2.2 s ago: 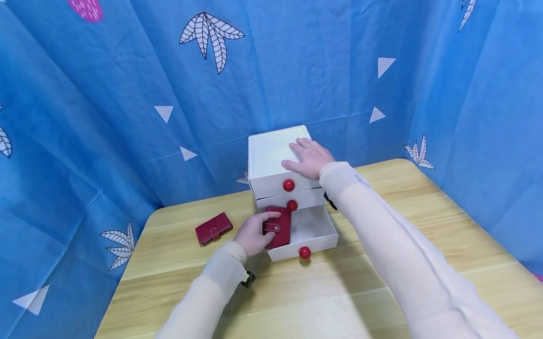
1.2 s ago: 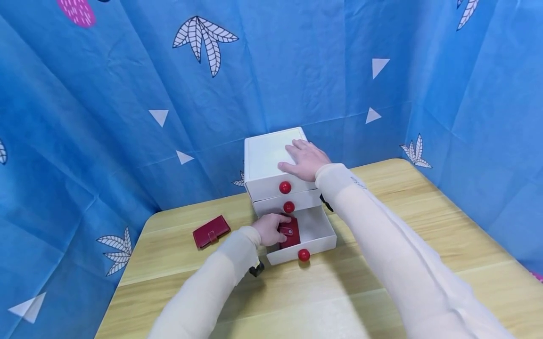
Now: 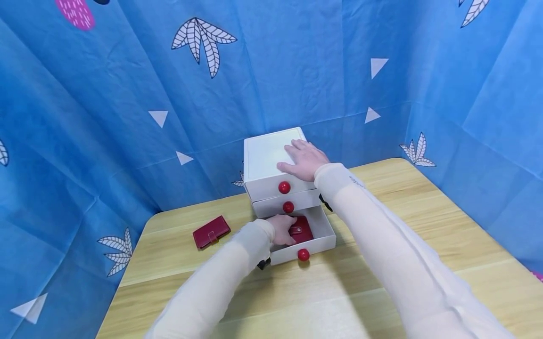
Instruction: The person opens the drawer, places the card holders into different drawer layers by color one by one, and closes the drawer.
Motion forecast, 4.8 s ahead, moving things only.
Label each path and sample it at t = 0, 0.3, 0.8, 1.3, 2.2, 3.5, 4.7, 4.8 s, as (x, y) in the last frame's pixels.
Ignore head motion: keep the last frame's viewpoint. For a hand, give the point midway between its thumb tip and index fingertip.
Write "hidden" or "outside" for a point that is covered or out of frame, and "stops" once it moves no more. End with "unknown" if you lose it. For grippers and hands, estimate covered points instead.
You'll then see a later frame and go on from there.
left hand: (293, 231) (295, 234) (294, 233) (281, 229) (223, 222) (200, 234) (222, 235) (224, 237)

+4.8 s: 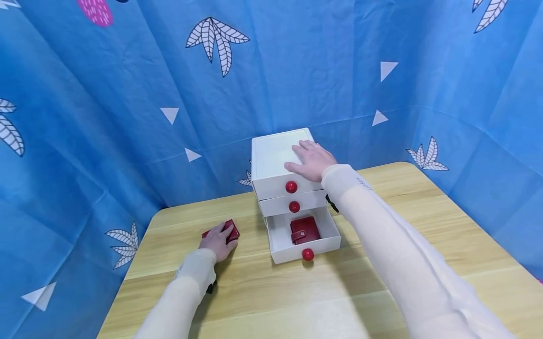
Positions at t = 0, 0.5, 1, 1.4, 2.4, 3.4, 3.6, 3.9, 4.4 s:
red card holder with strap: (221, 234) (228, 243) (231, 250) (230, 250) (230, 250) (228, 253) stops
left hand: (230, 234) (237, 245) (241, 253) (240, 253) (230, 247) (228, 251) (225, 251) (223, 252) (225, 243)

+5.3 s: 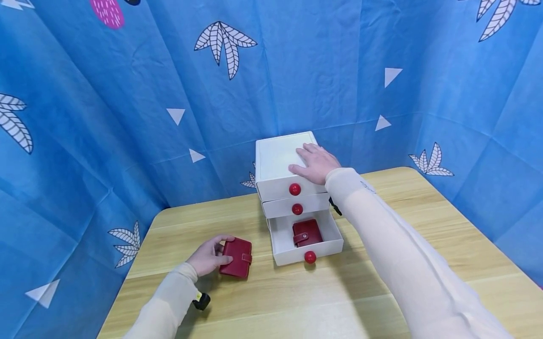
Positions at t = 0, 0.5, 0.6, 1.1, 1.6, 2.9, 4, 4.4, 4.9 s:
red card holder with strap: (235, 258) (236, 248) (237, 246) (246, 242) (256, 238) (273, 235) (278, 235) (283, 236) (284, 236)
left hand: (229, 249) (228, 241) (229, 239) (237, 235) (246, 231) (270, 226) (277, 227) (281, 227) (283, 228)

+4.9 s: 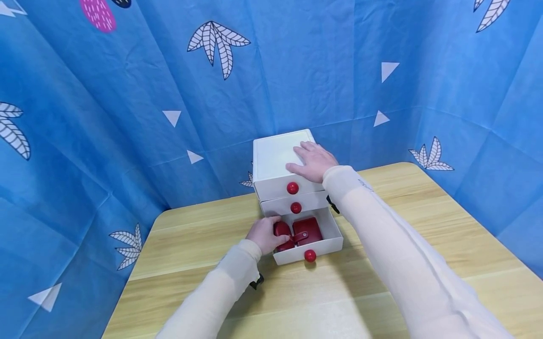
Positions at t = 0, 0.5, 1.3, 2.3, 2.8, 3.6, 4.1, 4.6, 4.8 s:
left hand: (282, 228) (282, 228) (286, 231) (284, 232) (282, 239) (275, 220) (270, 214) (279, 240) (288, 253)

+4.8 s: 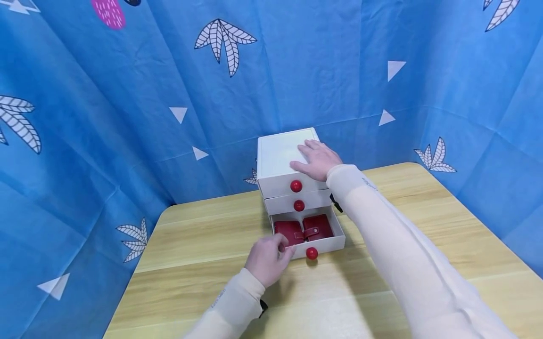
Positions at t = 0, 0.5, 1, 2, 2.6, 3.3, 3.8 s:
white drawer with red knob: (307, 234) (307, 234) (308, 235) (307, 231) (306, 227) (301, 220) (300, 216)
left hand: (289, 248) (307, 259) (310, 260) (306, 254) (302, 246) (296, 229) (296, 224)

